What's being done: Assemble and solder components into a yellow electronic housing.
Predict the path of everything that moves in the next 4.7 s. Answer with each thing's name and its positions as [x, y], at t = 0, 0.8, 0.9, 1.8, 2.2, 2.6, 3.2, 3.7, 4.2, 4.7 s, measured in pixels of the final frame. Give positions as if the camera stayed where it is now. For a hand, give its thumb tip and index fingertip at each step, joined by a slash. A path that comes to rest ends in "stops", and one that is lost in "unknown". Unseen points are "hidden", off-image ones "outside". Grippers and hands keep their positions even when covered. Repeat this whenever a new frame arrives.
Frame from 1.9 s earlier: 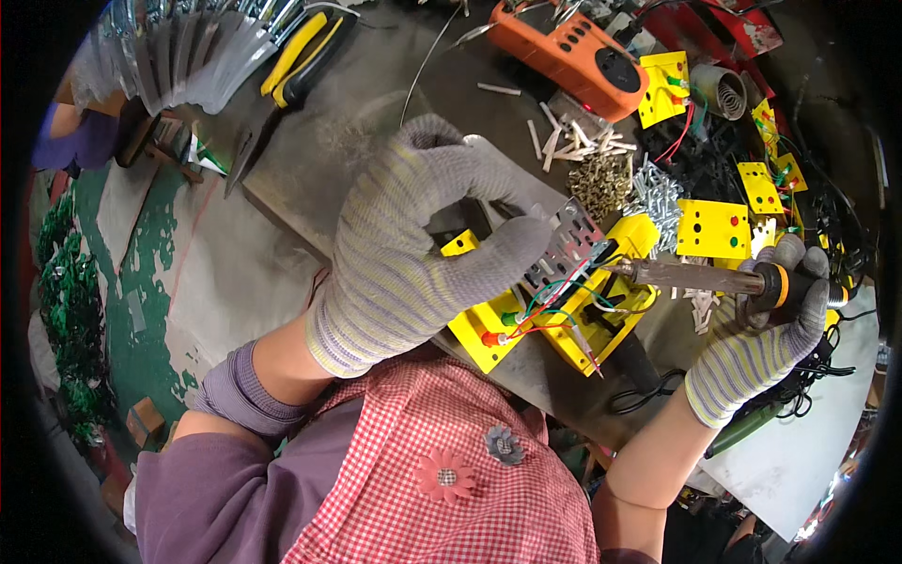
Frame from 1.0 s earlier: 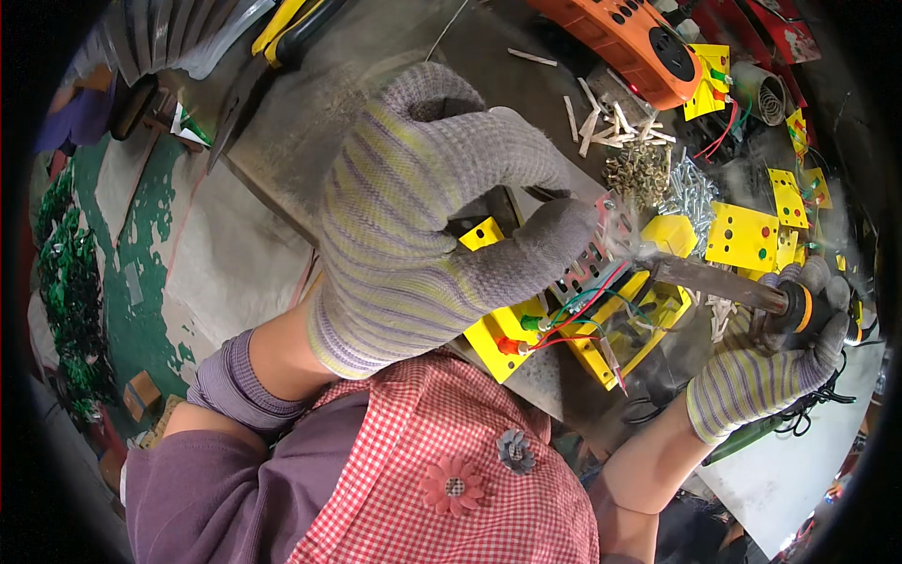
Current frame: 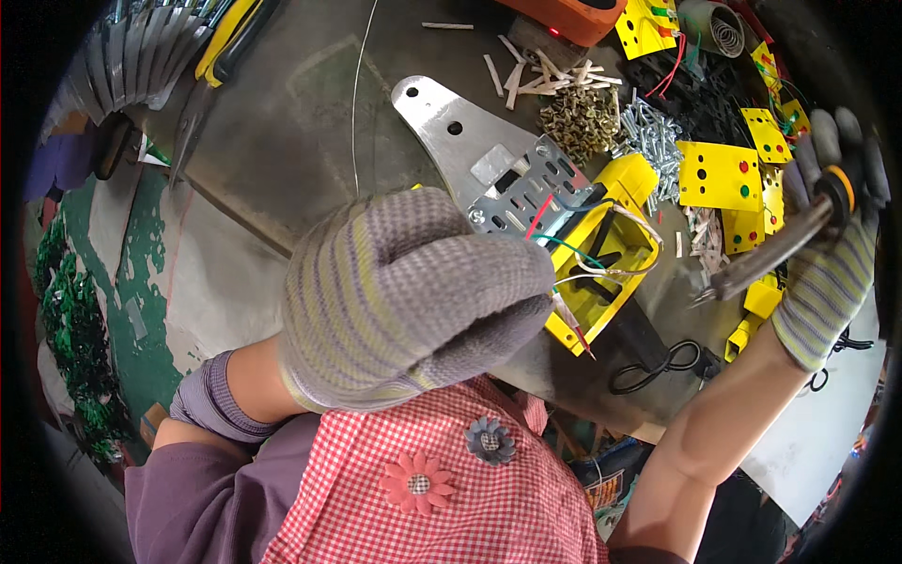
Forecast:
soldering iron with black and orange handle: [815, 219] [771, 175] [777, 180] [808, 293] [732, 304] [719, 302] [715, 303] [827, 269] [736, 77] [736, 77]
thin silver solder wire: [355, 99] [371, 123] [371, 125] [358, 148] [379, 155] [380, 163] [378, 165] outside [302, 77] [302, 77]
yellow housing assembly with metal plate and wires: [603, 265] [603, 265] [603, 265] [603, 265] [603, 265] [603, 265] [603, 265] [603, 265] [603, 265] [653, 243]
left hand: [507, 307]/[520, 261] [507, 307]/[525, 267] [503, 306]/[516, 266] [465, 340]/[492, 317] [484, 374]/[526, 345] [479, 360]/[516, 351] [477, 359]/[518, 344] [371, 116]/[373, 101] [377, 102]/[378, 66] [631, 233]/[627, 197]
right hand: [866, 176]/[844, 137] [850, 144]/[820, 124] [857, 157]/[827, 137] [878, 257]/[855, 219] [822, 247]/[794, 212] [809, 247]/[783, 211] [801, 250]/[773, 216] [848, 293]/[843, 256] [754, 138]/[767, 102] [628, 241]/[640, 192]

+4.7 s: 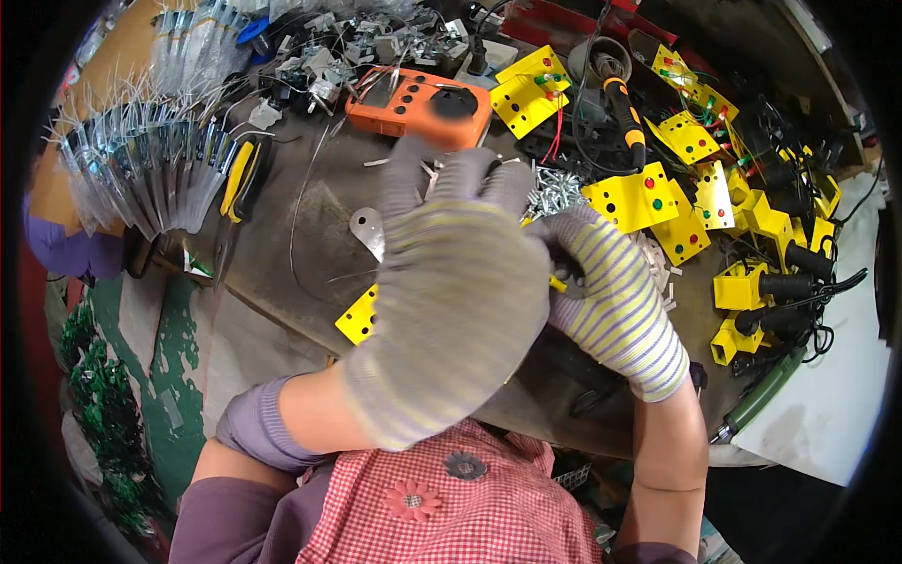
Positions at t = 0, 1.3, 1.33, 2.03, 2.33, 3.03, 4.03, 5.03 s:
yellow housing assembly with metal plate and wires: [552, 279] [524, 305] [524, 306] [530, 329] [521, 313] stops
left hand: [523, 278]/[510, 252] [496, 298]/[499, 274] [499, 295]/[503, 270] [514, 316]/[499, 310] [459, 309]/[452, 255] [474, 264]/[489, 235] [482, 284]/[491, 272] [496, 305]/[495, 278]
right hand: [538, 284]/[534, 243] [559, 304]/[564, 287] [559, 302]/[563, 287] [550, 294]/[557, 281] [580, 302]/[592, 246] [500, 293]/[494, 269] [620, 273]/[624, 269] [535, 294]/[530, 269]

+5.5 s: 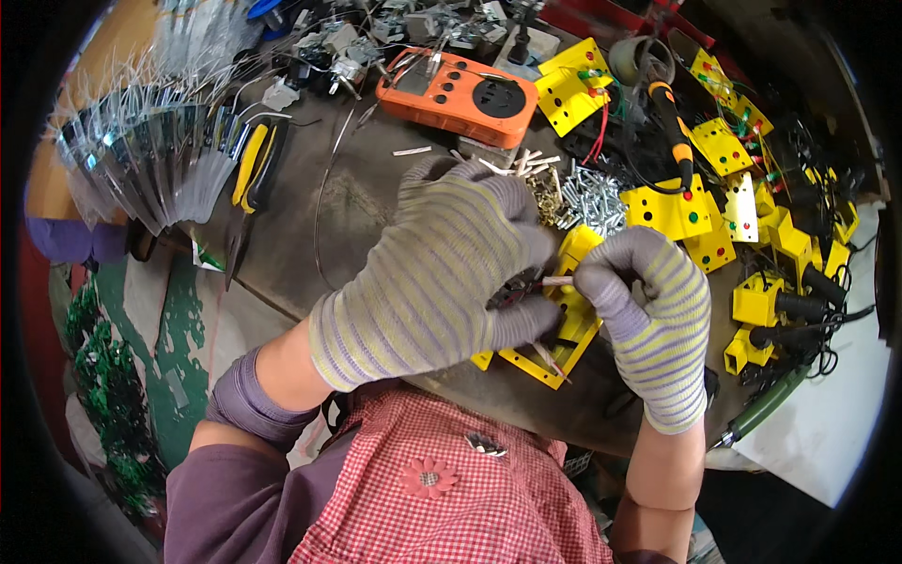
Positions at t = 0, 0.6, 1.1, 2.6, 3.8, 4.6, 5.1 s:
yellow housing assembly with metal plate and wires: [561, 321] [553, 319] [557, 312] [551, 304] [557, 309] stops
metal thermostat switch with thin probe: hidden hidden hidden hidden hidden outside [630, 407]
small white insulating sleeve: [558, 281] [539, 292] [524, 301] hidden hidden hidden hidden
left hand: [537, 303]/[533, 264] [446, 307]/[484, 240] [434, 324]/[463, 264] [484, 358]/[492, 351] outside outside [437, 347]/[436, 332]
right hand: [580, 274]/[591, 272] [563, 304]/[577, 300] [562, 304]/[589, 244] [540, 288]/[581, 228] [613, 299]/[641, 237] [719, 305]/[801, 179] [631, 417]/[636, 401]

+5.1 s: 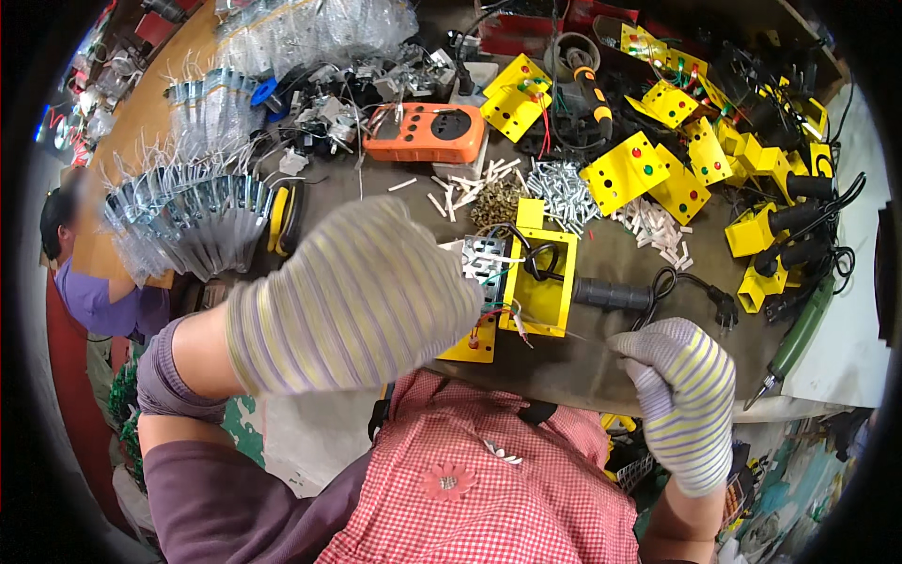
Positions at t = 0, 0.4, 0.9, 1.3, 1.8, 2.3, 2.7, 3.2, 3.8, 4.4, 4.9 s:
yellow housing assembly with metal plate and wires: [538, 282] [538, 282] [540, 297] [549, 298] [554, 297] [544, 225] [548, 291] [549, 288] [551, 288] [548, 286] [543, 284]
metal thermostat switch with thin probe: [615, 343] [579, 367] [641, 353] [585, 319] [565, 317] [576, 333] [585, 347] [590, 334] [595, 319] [554, 300] [545, 294]
left hand: [431, 316]/[427, 303] [423, 331]/[448, 302] [430, 320]/[459, 247] [433, 325]/[456, 254] [434, 328]/[460, 255] [509, 368]/[544, 307] [502, 353]/[521, 311] [511, 359]/[528, 329] [506, 358]/[524, 328] [515, 358]/[534, 328] [518, 362]/[545, 323]
right hand: [630, 361]/[626, 341] [596, 403]/[594, 382] [664, 393]/[661, 367] [617, 353]/[607, 328] [592, 348]/[578, 319] [579, 330]/[575, 308] [572, 352]/[580, 313] [577, 334]/[579, 316] [589, 358]/[620, 304] [567, 338]/[588, 288] [557, 319]/[559, 278]

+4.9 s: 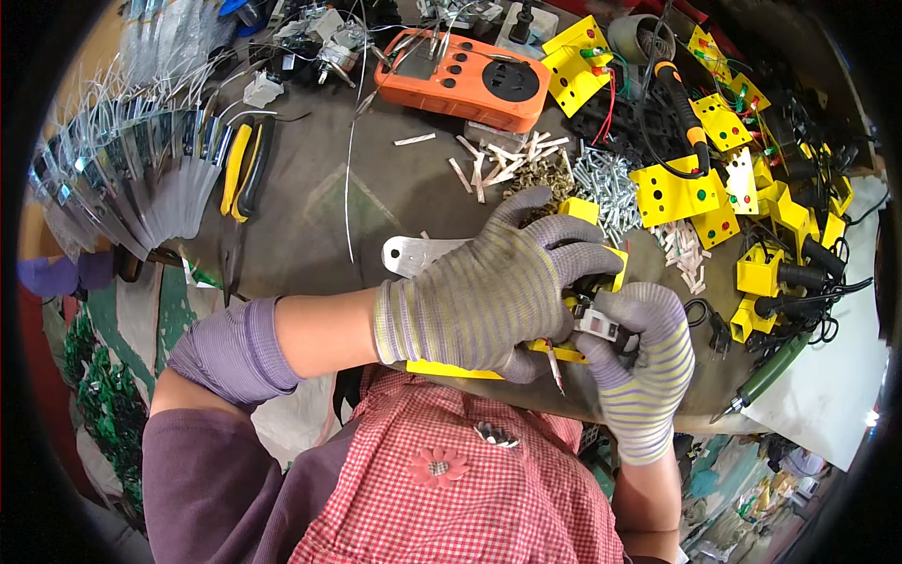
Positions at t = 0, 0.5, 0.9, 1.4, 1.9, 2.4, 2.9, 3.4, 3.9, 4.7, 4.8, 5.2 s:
soldering iron with black and orange handle: [674, 89] [674, 89] [674, 89] [674, 89] [674, 89] [674, 89] [674, 89] [700, 107] [742, 213] [672, 235] stops
thin silver solder wire: [347, 183] [347, 183] [347, 183] [347, 183] [347, 183] [347, 183] [347, 183] [350, 214] [349, 238] [393, 263] [391, 263] [372, 190]
metal thermostat switch with thin probe: [598, 326] [592, 326] [591, 323] [587, 310] [589, 325] stops
left hand: [535, 376]/[568, 336] [523, 369]/[563, 332] [517, 369]/[556, 334] [520, 369]/[554, 335] [518, 364]/[554, 331] [519, 368]/[532, 325] [511, 374]/[525, 307] [450, 358]/[439, 337] [457, 380]/[465, 364] [532, 370]/[538, 346] [526, 364]/[536, 347] [486, 353]/[502, 336]
right hand: [585, 337]/[605, 301] [573, 339]/[594, 308] [578, 344]/[604, 311] [575, 323]/[607, 305] [573, 338]/[600, 307] [570, 332]/[597, 301] [620, 334]/[660, 286] [694, 104]/[681, 64] [784, 173]/[752, 173] [720, 169]/[695, 168] [720, 167]/[696, 169] [722, 175]/[697, 173]

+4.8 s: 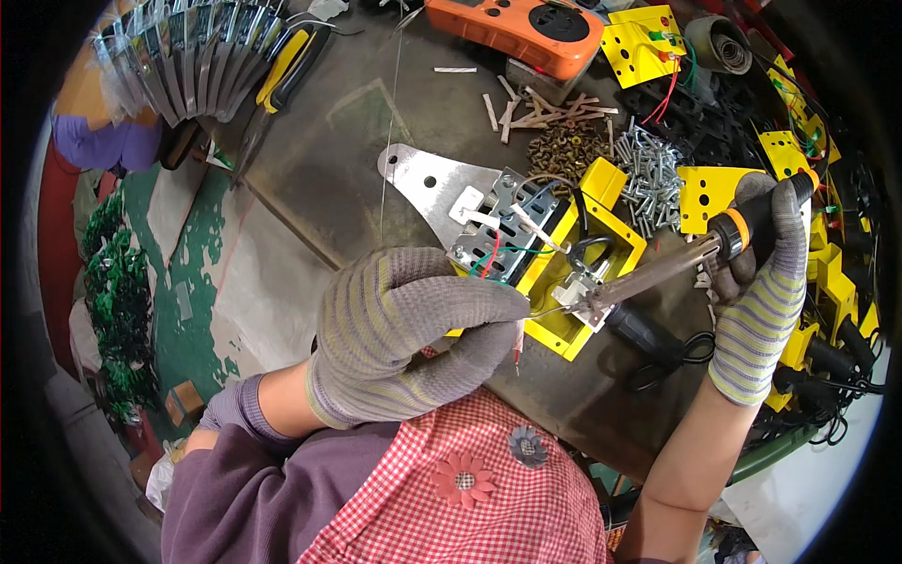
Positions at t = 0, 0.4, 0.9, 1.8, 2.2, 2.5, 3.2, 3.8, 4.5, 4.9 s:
soldering iron with black and orange handle: [712, 244] [712, 247] [711, 245] [710, 249] [714, 254] [714, 259] [717, 272] [732, 280] [720, 284] [719, 285]
thin silver solder wire: [385, 169] [391, 97] [320, 165] stops
left hand: [497, 329]/[512, 308] [455, 298]/[476, 281] [498, 364]/[509, 346] [495, 355]/[520, 329] [517, 352]/[533, 325] [518, 350]/[534, 322] [528, 333]/[533, 309] [519, 332]/[534, 311] [529, 342]/[533, 318] [529, 341]/[532, 315]
right hand: [779, 182]/[752, 183] [780, 194]/[753, 190] [780, 194]/[756, 187] [785, 194]/[756, 196] [783, 201]/[754, 197] [790, 206]/[760, 198] [795, 245]/[765, 200] [814, 273]/[774, 210] [802, 274]/[764, 240] [800, 275]/[764, 237]

